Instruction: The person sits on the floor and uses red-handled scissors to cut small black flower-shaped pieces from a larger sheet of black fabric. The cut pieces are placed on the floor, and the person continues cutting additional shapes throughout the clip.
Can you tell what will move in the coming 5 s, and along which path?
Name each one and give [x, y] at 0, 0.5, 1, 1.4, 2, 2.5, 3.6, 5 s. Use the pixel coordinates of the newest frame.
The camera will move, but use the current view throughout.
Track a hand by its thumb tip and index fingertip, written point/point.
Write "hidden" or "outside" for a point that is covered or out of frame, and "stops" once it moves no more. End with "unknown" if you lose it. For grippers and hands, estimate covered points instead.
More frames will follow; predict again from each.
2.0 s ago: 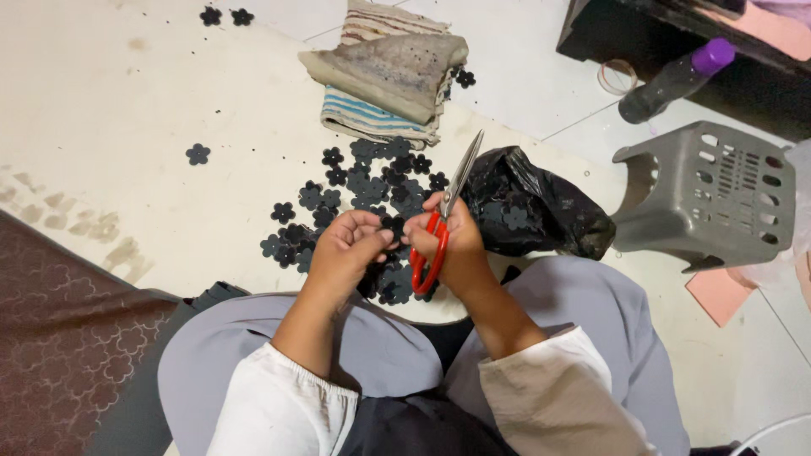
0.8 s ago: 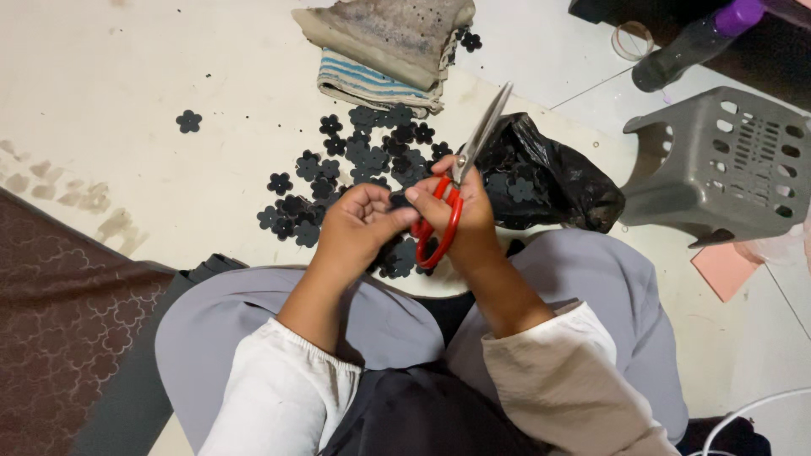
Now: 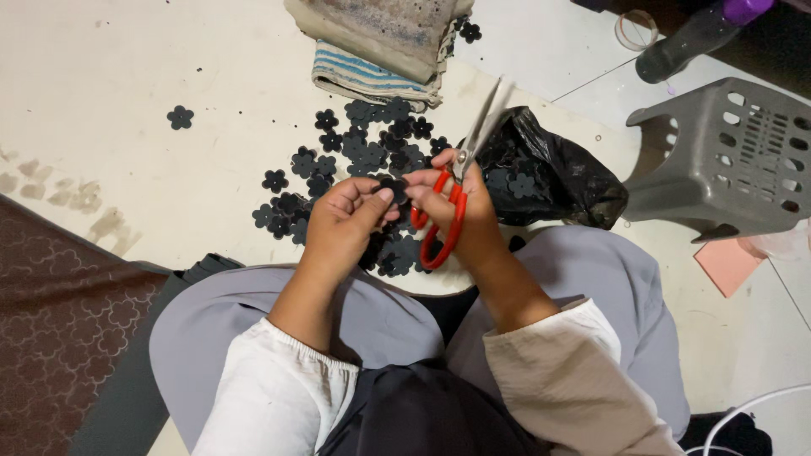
red-handled scissors: [455, 177] [454, 175] [417, 202] [410, 212] [411, 209] [437, 193] [483, 153] [457, 169]
black fabric flower: [394, 191] [398, 190] [368, 178] [378, 177] [383, 175] [399, 188] hidden hidden
black fabric flower: hidden hidden hidden hidden hidden hidden [364, 182] [398, 199]
left hand: [386, 194]/[390, 191] [391, 198]/[387, 171] [355, 172]/[351, 185] [369, 170]/[369, 180] [377, 168]/[377, 182] [390, 183]/[393, 189] [373, 184]/[357, 171] [387, 190]/[390, 196]
right hand: [424, 193]/[439, 164] [417, 191]/[435, 166] [402, 210]/[391, 199] [400, 219]/[387, 213] [397, 212]/[389, 214] [401, 210]/[414, 188] [454, 166]/[477, 146] [430, 187]/[435, 162]

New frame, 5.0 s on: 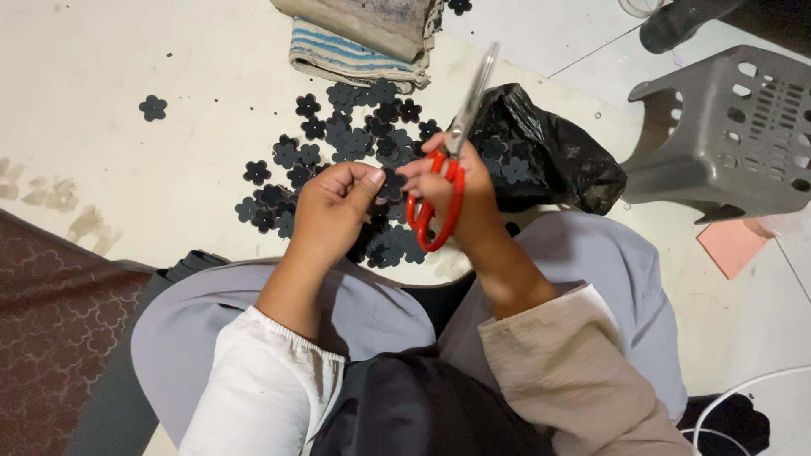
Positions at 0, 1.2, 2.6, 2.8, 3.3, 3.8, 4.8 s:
red-handled scissors: [450, 152] [446, 151] [439, 157] [436, 161] [435, 158] [435, 158] [443, 151]
left hand: [378, 176]/[382, 182] [392, 179]/[385, 165] [363, 185]/[375, 171] [367, 188]/[364, 163] [362, 187]/[354, 159] [371, 183]/[359, 165] [382, 197]/[375, 167]
right hand: [422, 172]/[427, 145] [408, 177]/[424, 145] [399, 191]/[414, 158] [395, 192]/[410, 158] [395, 191]/[409, 160] [400, 189]/[411, 159] [402, 180]/[416, 151]

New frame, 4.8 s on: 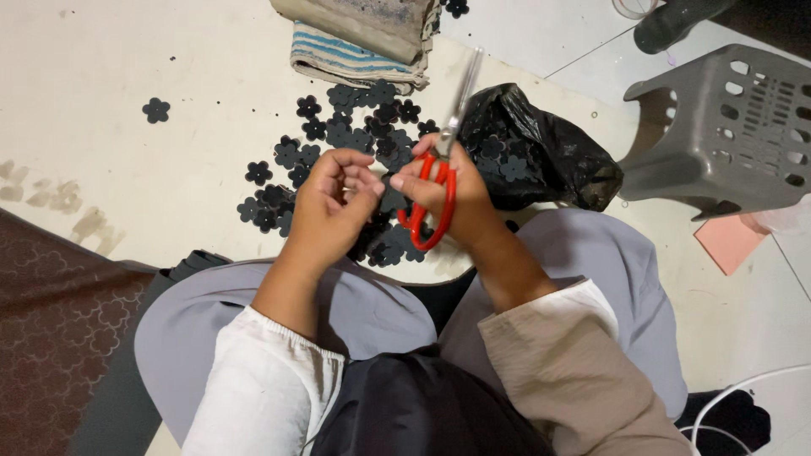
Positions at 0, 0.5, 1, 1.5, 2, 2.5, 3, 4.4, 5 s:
red-handled scissors: [442, 152] [452, 153] [518, 120] [540, 117] [460, 141] [450, 153] [451, 155] [446, 158] [443, 158]
black fabric flower: [392, 193] [391, 182] [454, 150] hidden hidden hidden hidden hidden hidden
black fabric flower: hidden hidden hidden [396, 172] [393, 155] [390, 178] [394, 181] stops
left hand: [382, 198]/[375, 168] [387, 195]/[379, 209] [370, 177]/[376, 178] [395, 183]/[388, 161] [380, 173]/[379, 157] [374, 187]/[370, 168] [378, 176]/[384, 184] [377, 173]/[381, 175] [362, 175]/[374, 162]
right hand: [402, 181]/[416, 152] [405, 169]/[427, 143] [472, 140]/[496, 112] [497, 122]/[522, 103] [417, 166]/[435, 142] [410, 178]/[428, 148] [409, 183]/[427, 153] stops

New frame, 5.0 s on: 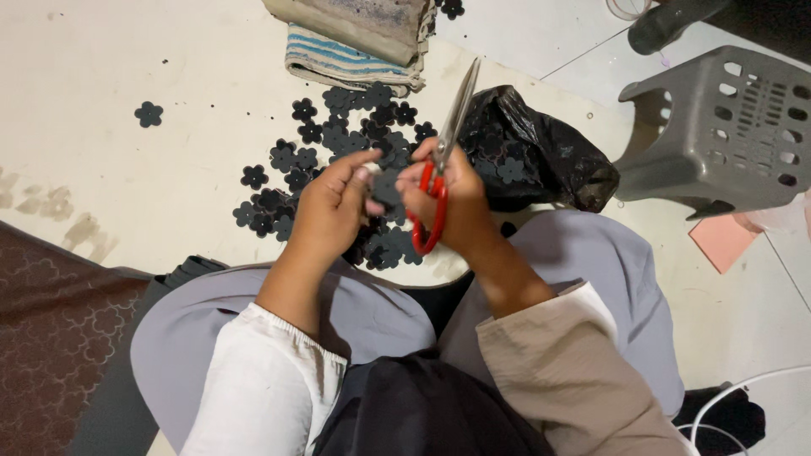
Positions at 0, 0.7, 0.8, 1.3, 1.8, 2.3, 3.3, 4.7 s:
red-handled scissors: [440, 160] [524, 119] [513, 125] [467, 135] [425, 158] [444, 156] stops
black fabric flower: hidden hidden hidden [347, 151] [367, 175] [379, 178] [391, 175] [388, 186]
left hand: [358, 177]/[370, 164] [350, 143]/[362, 128] [353, 142]/[364, 120] [334, 133]/[340, 135] [351, 172]/[355, 154] [368, 183]/[371, 159] [371, 190]/[373, 181] [376, 173]/[380, 184]
right hand: [405, 188]/[419, 157] [486, 137]/[519, 122] [475, 137]/[505, 123] [434, 157]/[453, 136] [385, 181]/[399, 153] [400, 183]/[416, 155] [412, 170]/[413, 163] [401, 187]/[418, 158]

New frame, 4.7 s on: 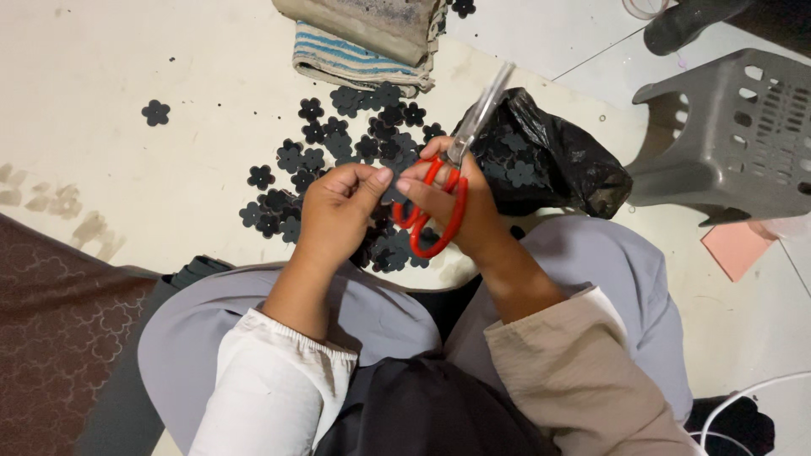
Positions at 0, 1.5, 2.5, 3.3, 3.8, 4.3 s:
red-handled scissors: [452, 161] [515, 126] [422, 150] [445, 155] stops
black fabric flower: hidden hidden [377, 175] [389, 176] [398, 179] [404, 182]
left hand: [382, 172]/[386, 183] [391, 150]/[378, 133] [375, 178]/[375, 175] [386, 186]/[390, 174] [388, 180]/[392, 181] [397, 181]/[396, 173]
right hand: [407, 187]/[425, 157] [471, 144]/[498, 124] [390, 181]/[401, 150] [410, 174]/[424, 149] [421, 181]/[429, 153] [415, 179]/[428, 153]

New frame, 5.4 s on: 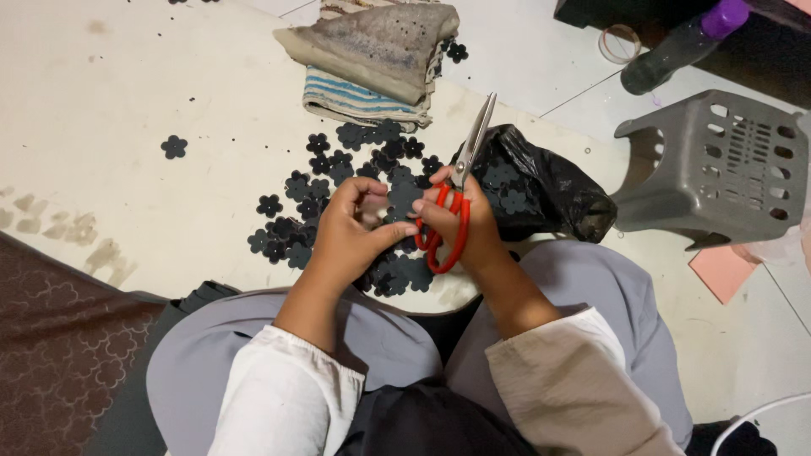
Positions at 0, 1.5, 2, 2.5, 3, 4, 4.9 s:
red-handled scissors: [456, 182] [451, 185] [451, 186] [443, 189] [440, 193] [446, 196] [557, 168]
left hand: [409, 229]/[387, 198] [386, 207]/[393, 207] [387, 203]/[391, 200] [405, 219]/[400, 194] [393, 219]/[393, 186] [399, 219]/[398, 198] [362, 216]/[352, 202]
right hand: [422, 206]/[433, 182] [428, 208]/[433, 183] [417, 212]/[433, 184] [414, 217]/[421, 187] [413, 225]/[420, 197] [414, 221]/[427, 199] [516, 175]/[543, 164]

